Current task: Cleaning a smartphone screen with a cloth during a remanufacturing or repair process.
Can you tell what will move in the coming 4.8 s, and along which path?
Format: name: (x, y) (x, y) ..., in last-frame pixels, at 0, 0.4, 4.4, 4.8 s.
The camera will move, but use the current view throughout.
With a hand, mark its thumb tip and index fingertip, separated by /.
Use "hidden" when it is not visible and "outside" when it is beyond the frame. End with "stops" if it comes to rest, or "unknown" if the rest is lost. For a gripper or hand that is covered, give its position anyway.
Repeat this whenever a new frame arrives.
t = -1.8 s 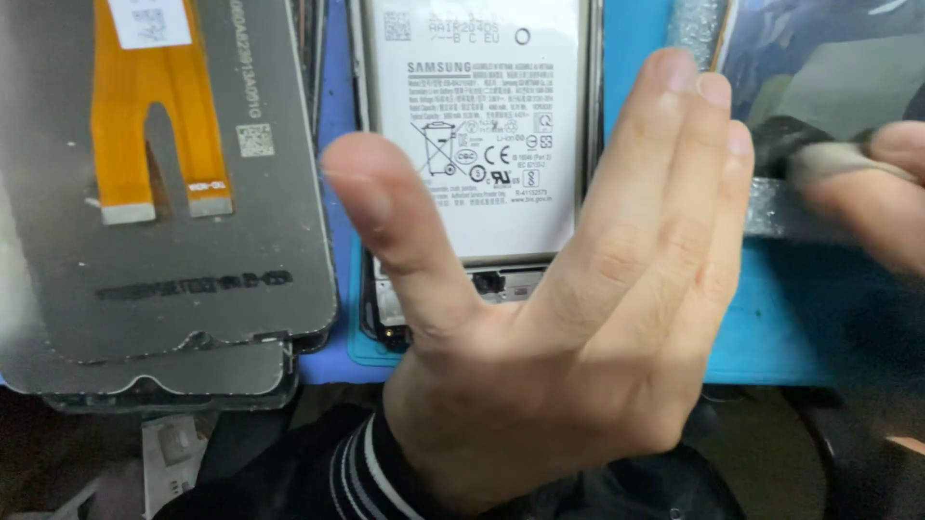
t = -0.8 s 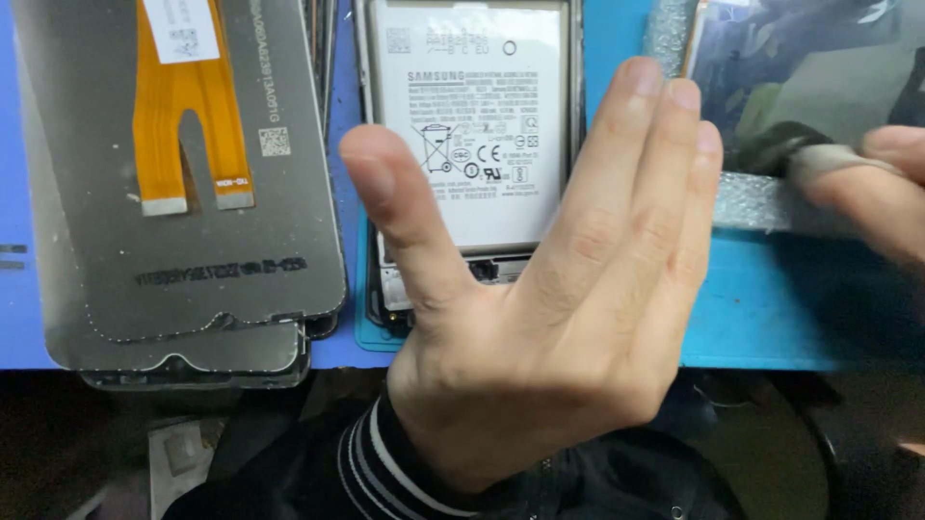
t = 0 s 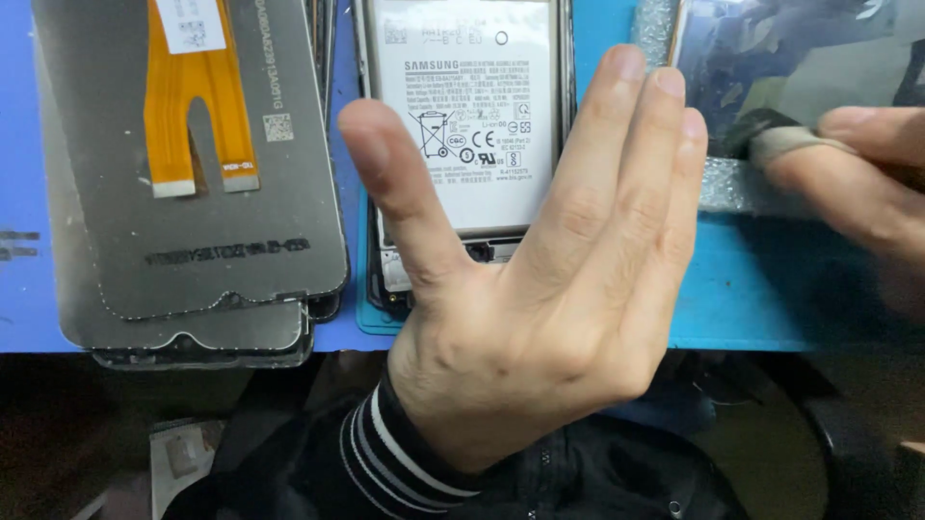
gray cleaning cloth: (795, 142) (808, 147) (797, 115) (844, 74)
left hand: (687, 164)/(694, 108) (687, 163)/(692, 117) (711, 145)/(708, 114) (696, 140)/(730, 98)
right hand: (815, 201)/(808, 165) (822, 200)/(784, 162) (815, 160)/(776, 121) (851, 158)/(824, 94)

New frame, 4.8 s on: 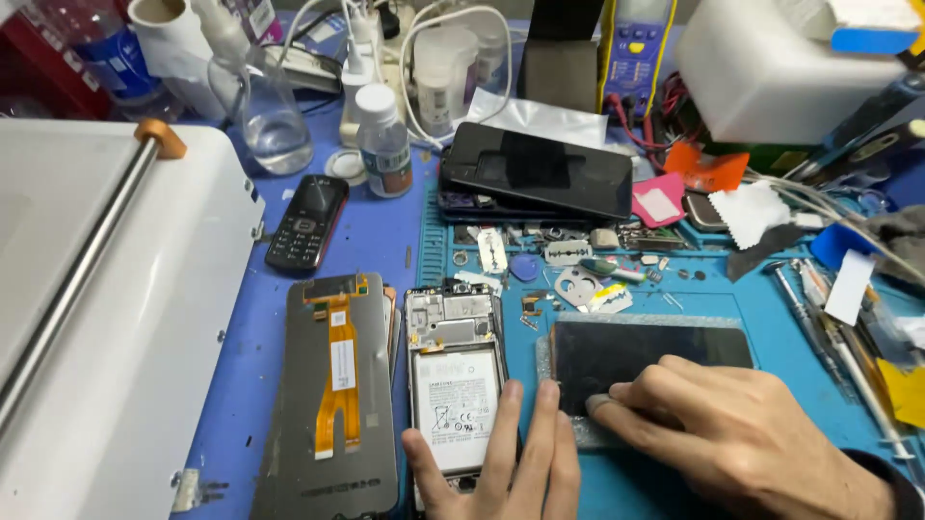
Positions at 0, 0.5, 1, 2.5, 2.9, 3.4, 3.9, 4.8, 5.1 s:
gray cleaning cloth: (601, 403) (589, 396) (575, 400) (597, 398) (619, 398) (605, 397) (713, 429) (779, 439) (764, 443)
left hand: (561, 431)/(564, 412) (560, 415)/(564, 398) (554, 415)/(560, 400) (551, 426)/(542, 414) (552, 423)/(540, 414) (547, 425)/(539, 415) (575, 466)/(552, 419) (593, 446)/(582, 300) (612, 449)/(586, 313)
right hand: (621, 441)/(596, 412) (625, 438)/(597, 404) (620, 444)/(590, 408) (631, 427)/(600, 413) (664, 453)/(617, 412) (643, 445)/(611, 416) (721, 432)/(709, 445) (797, 480)/(776, 448) (796, 505)/(772, 458)

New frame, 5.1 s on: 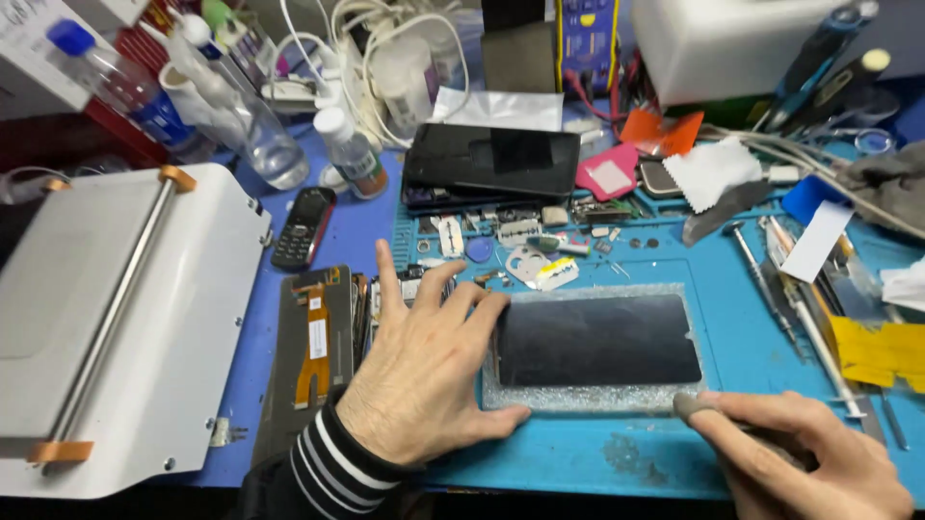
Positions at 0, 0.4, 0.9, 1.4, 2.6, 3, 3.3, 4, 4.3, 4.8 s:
gray cleaning cloth: (694, 406) (694, 381) (693, 379) (690, 372) (824, 452) (730, 401) (716, 397) (730, 416) (751, 423) (752, 423)
black smartphone screen panel: (597, 341) (609, 337) (591, 363) (615, 414) (608, 422) (609, 432) stops
white foam padding sheet: (594, 351) (613, 346) (604, 371) (632, 411) (608, 412) (614, 422) stops
left hand: (526, 413)/(503, 304) (562, 436)/(508, 274) (610, 465)/(510, 298) outside/(615, 442) (673, 455)/(617, 345) (665, 454)/(635, 367) (665, 423)/(661, 401) (667, 416)/(666, 404) (668, 439)/(667, 399) (653, 419)/(666, 396)
right hand: (725, 460)/(690, 419) (723, 438)/(675, 396) (722, 414)/(689, 390) (715, 404)/(682, 369) (819, 492)/(811, 462) (767, 463)/(695, 415) (743, 462)/(681, 411) (756, 474)/(704, 444) (757, 471)/(744, 438) (769, 459)/(756, 445)

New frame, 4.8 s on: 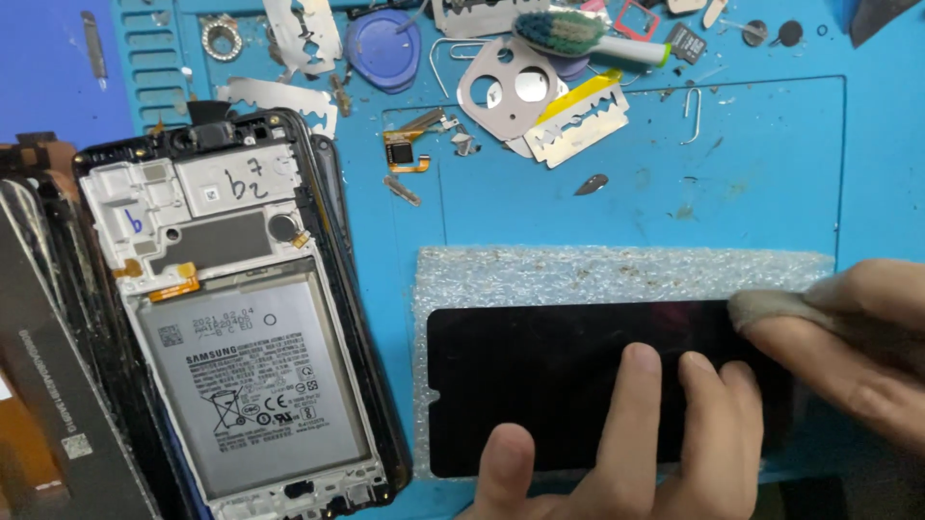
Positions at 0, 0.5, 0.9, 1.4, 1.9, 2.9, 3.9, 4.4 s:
gray cleaning cloth: (772, 306) (756, 300) (778, 304) (761, 302) (744, 301) (727, 304) (734, 309) (749, 309)
left hand: (695, 372)/(747, 350) (714, 393)/(753, 366) (701, 375)/(749, 358) (721, 395)/(751, 374) (714, 390)/(741, 367) (700, 379)/(731, 354) (719, 386)/(736, 367) (705, 383)/(736, 357)
right hand: (790, 360)/(766, 332) (767, 362)/(775, 332) (775, 361)/(752, 343) (765, 349)/(751, 350) (768, 366)/(741, 349) (741, 362)/(730, 360) (745, 395)/(712, 348) (766, 384)/(727, 323)

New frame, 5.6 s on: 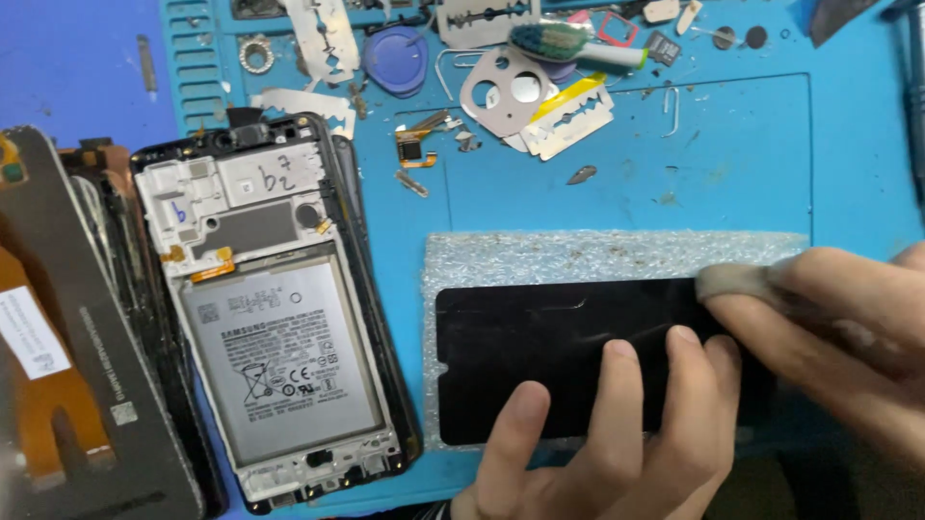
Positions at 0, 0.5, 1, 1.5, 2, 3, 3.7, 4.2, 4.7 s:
gray cleaning cloth: (739, 283) (725, 283) (723, 287) (726, 285) (727, 288) (737, 290) (744, 288) (741, 291) (770, 304)
left hand: (713, 368)/(729, 339) (722, 359)/(718, 340) (721, 351)/(713, 341) (722, 362)/(721, 342) (720, 362)/(719, 346) (718, 365)/(723, 340) (719, 370)/(724, 346) (720, 368)/(720, 347) (725, 363)/(725, 352)
right hand: (781, 362)/(734, 320) (742, 350)/(729, 330) (741, 362)/(719, 333) (739, 344)/(721, 332) (742, 358)/(715, 338) (739, 340)/(744, 357) (748, 337)/(733, 332) (745, 344)/(741, 352) (759, 354)/(730, 344)

